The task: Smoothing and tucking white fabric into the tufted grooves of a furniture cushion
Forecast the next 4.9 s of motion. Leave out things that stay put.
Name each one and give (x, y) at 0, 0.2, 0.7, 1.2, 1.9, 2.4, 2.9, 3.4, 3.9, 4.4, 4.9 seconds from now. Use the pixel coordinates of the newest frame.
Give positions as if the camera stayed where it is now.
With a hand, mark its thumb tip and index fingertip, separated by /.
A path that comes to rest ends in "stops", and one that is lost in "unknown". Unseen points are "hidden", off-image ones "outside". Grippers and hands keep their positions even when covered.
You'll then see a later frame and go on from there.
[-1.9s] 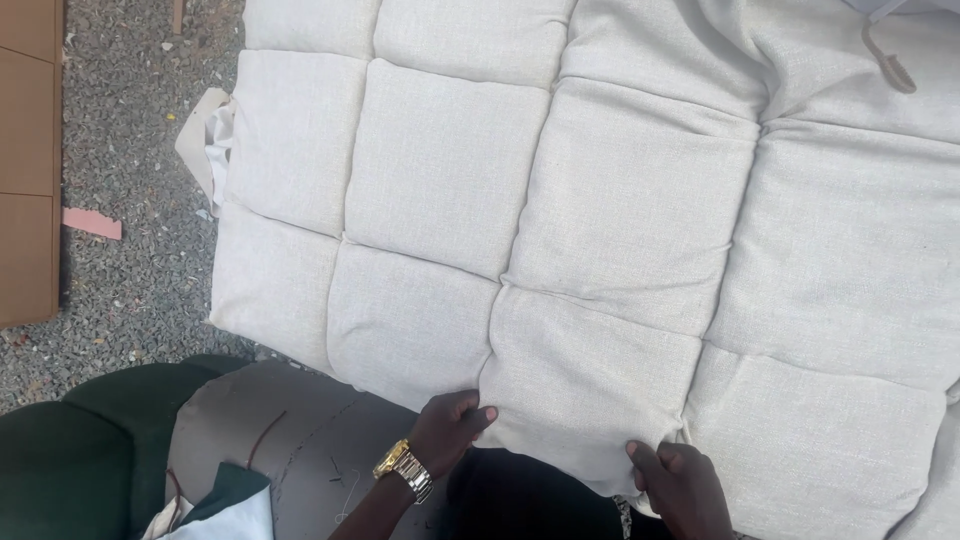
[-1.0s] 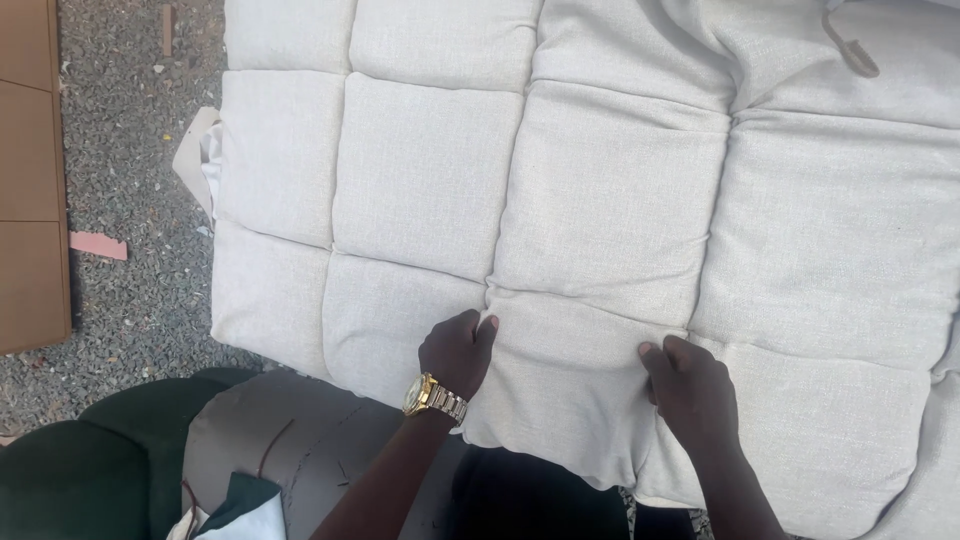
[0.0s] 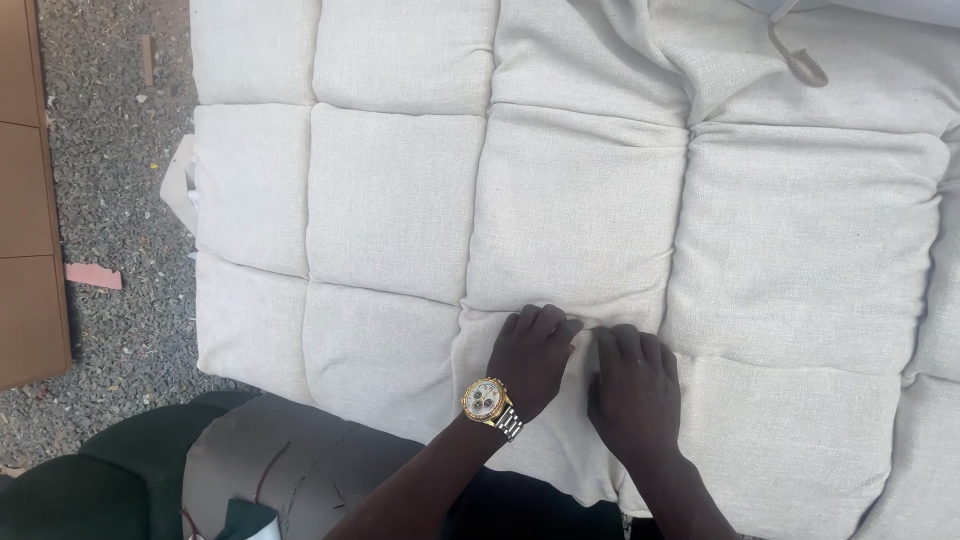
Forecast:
left hand: (566, 345)/(575, 327) (562, 350)/(569, 333) (555, 346)/(567, 327) (553, 346)/(565, 315) (582, 311)/(568, 296) (561, 308)/(563, 312) (496, 328)/(499, 307) (468, 332)/(474, 309) (444, 311)/(462, 298) (499, 367)/(516, 339) (615, 364)/(633, 331)
right hand: (600, 377)/(598, 339) (605, 372)/(597, 340) (630, 379)/(598, 323) (592, 390)/(570, 328) (562, 397)/(566, 328) (564, 379)/(570, 320) (549, 387)/(549, 322) (511, 359)/(518, 315) (465, 362)/(462, 315) (587, 377)/(586, 333) (616, 373)/(627, 328)

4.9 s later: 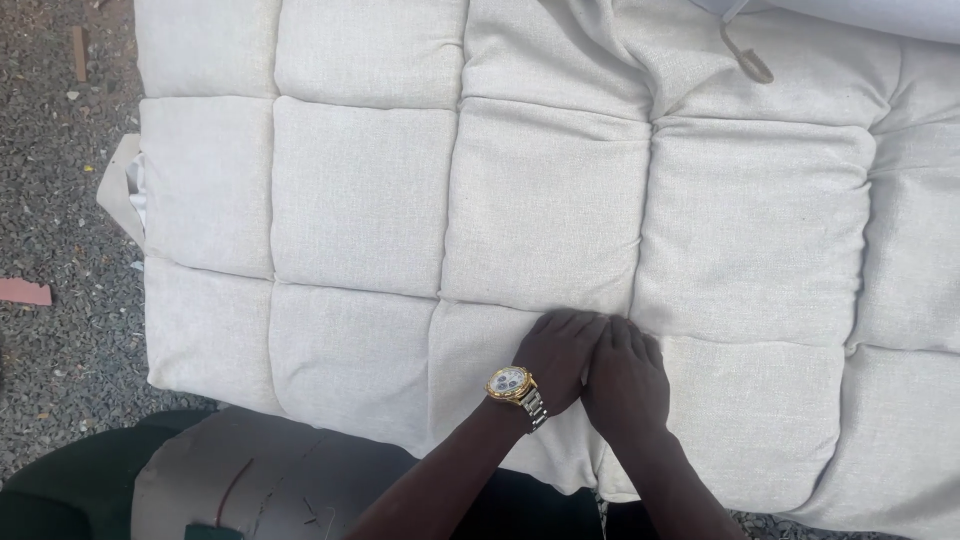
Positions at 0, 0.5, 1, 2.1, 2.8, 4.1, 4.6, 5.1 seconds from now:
white tufted cushion fabric: (546, 207) (537, 211) (540, 216) (537, 209) (543, 212) (509, 200) (530, 207) (543, 211)
left hand: (588, 357)/(602, 323) (539, 349)/(562, 328) (468, 332)/(480, 309) (491, 207)/(470, 181) (447, 354)/(449, 305) (389, 322)/(407, 299) (426, 300)/(425, 295) (433, 299)/(434, 297)
right hand: (588, 367)/(596, 321) (587, 358)/(583, 357) (590, 191)/(653, 151) (583, 297)/(613, 252) (507, 366)/(494, 310) (447, 336)/(429, 296) (429, 331)/(429, 294) (445, 346)/(443, 303)

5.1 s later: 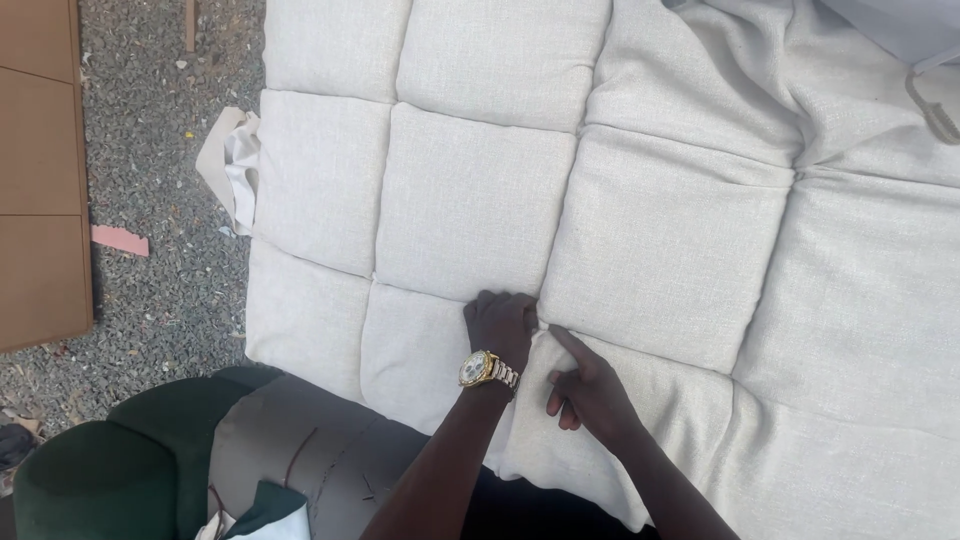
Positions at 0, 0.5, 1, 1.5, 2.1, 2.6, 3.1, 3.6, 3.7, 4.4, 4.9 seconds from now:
white tufted cushion fabric: (667, 247) (656, 247) (653, 239) (655, 238) (649, 243) (635, 235) (622, 230) (661, 234) (665, 236) (673, 232) (669, 225)
left hand: (533, 315)/(534, 312) (528, 312)/(525, 325) (522, 313)/(515, 319) (524, 330)/(530, 312) (489, 354)/(498, 314) (485, 349)/(490, 321) (467, 316)/(483, 304) (650, 150)/(660, 107) (658, 140)/(656, 119) (676, 121)/(659, 111) (658, 163)/(678, 112)
right hand: (555, 375)/(551, 327) (545, 380)/(544, 326) (533, 394)/(532, 326) (533, 365)/(531, 342) (561, 371)/(535, 324) (548, 368)/(532, 308) (522, 319)/(545, 277) (749, 167)/(759, 145) (761, 159)/(773, 137) (754, 146)/(773, 133) (719, 157)/(731, 136)

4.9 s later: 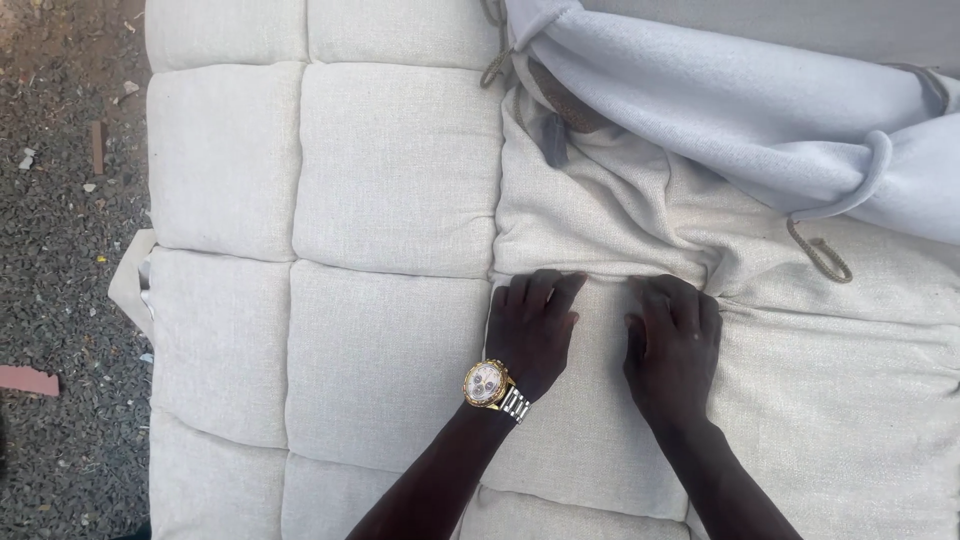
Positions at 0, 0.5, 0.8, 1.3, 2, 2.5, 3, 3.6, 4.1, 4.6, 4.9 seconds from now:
white tufted cushion fabric: (593, 393) (594, 399) (594, 392) (597, 390) (584, 398) (574, 387) (576, 387) (584, 382) (574, 385) (589, 404) (595, 395)
left hand: (573, 319)/(582, 273) (574, 324)/(584, 298) (569, 334)/(583, 292) (577, 309)/(569, 303) (509, 314)/(520, 301) (508, 259)/(500, 266) (506, 300)/(510, 278) (508, 307)/(509, 275) (507, 306)/(508, 294) (557, 339)/(582, 296) (595, 288)/(588, 264)
right hand: (632, 314)/(639, 294) (638, 325)/(622, 311) (628, 343)/(621, 311) (611, 336)/(607, 302) (579, 346)/(557, 306) (518, 345)/(517, 283) (533, 333)/(524, 279) (548, 366)/(530, 274) (541, 326)/(505, 278) (627, 386)/(596, 298) (626, 378)/(598, 296)

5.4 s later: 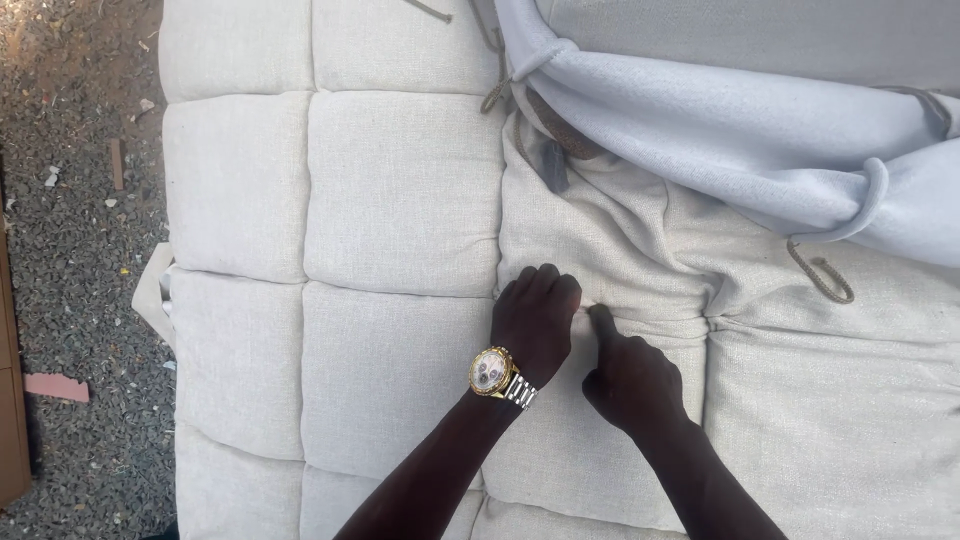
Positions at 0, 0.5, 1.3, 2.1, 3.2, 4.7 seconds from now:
white tufted cushion fabric: (594, 413) (590, 419) (590, 424) (583, 422) (589, 416) (579, 448)
left hand: (571, 312)/(571, 311) (541, 348)/(549, 320) (529, 361)/(553, 322) (549, 368)/(555, 314) (553, 371)/(560, 311) (515, 388)/(501, 331)
right hand: (609, 380)/(595, 317) (583, 392)/(565, 335) (661, 391)/(629, 331) (687, 361)/(665, 325) (703, 391)/(689, 324) (631, 408)/(670, 347)

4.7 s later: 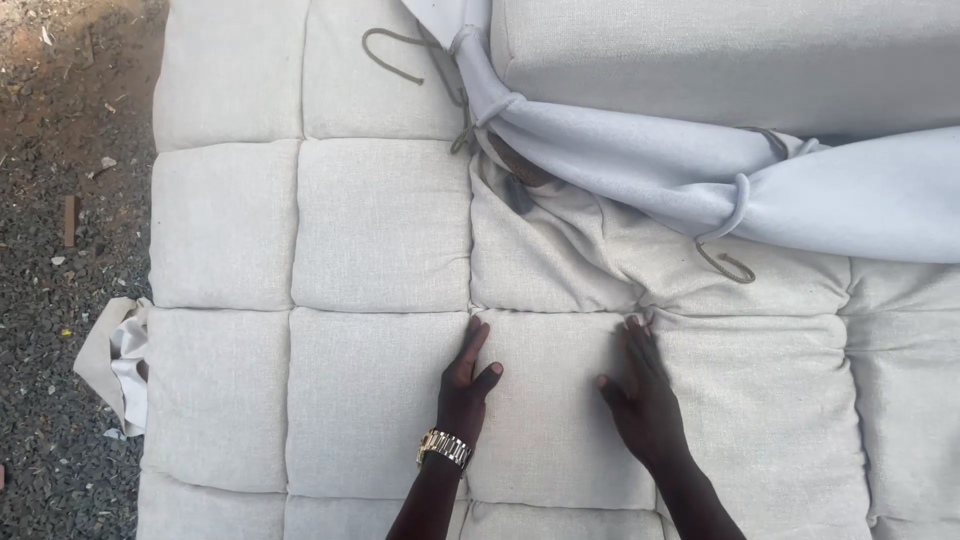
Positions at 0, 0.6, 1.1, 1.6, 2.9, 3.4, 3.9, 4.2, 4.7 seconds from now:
white tufted cushion fabric: (559, 408) (575, 392) (581, 392) (588, 394) (565, 385) (567, 389) (570, 386) (569, 384) (568, 406)
left hand: (502, 360)/(485, 315) (643, 306)/(642, 309) (643, 291)/(645, 296) (647, 298)/(641, 296) (459, 314)/(467, 307) (457, 330)/(467, 304) (465, 317)/(472, 306) (468, 324)/(471, 303) (502, 331)/(475, 293)
right hand: (599, 370)/(626, 316) (659, 355)/(660, 311) (661, 350)/(671, 300) (661, 336)/(650, 319) (531, 359)/(525, 312) (500, 358)/(492, 313) (483, 327)/(472, 295) (498, 341)/(484, 297) (617, 336)/(640, 334)

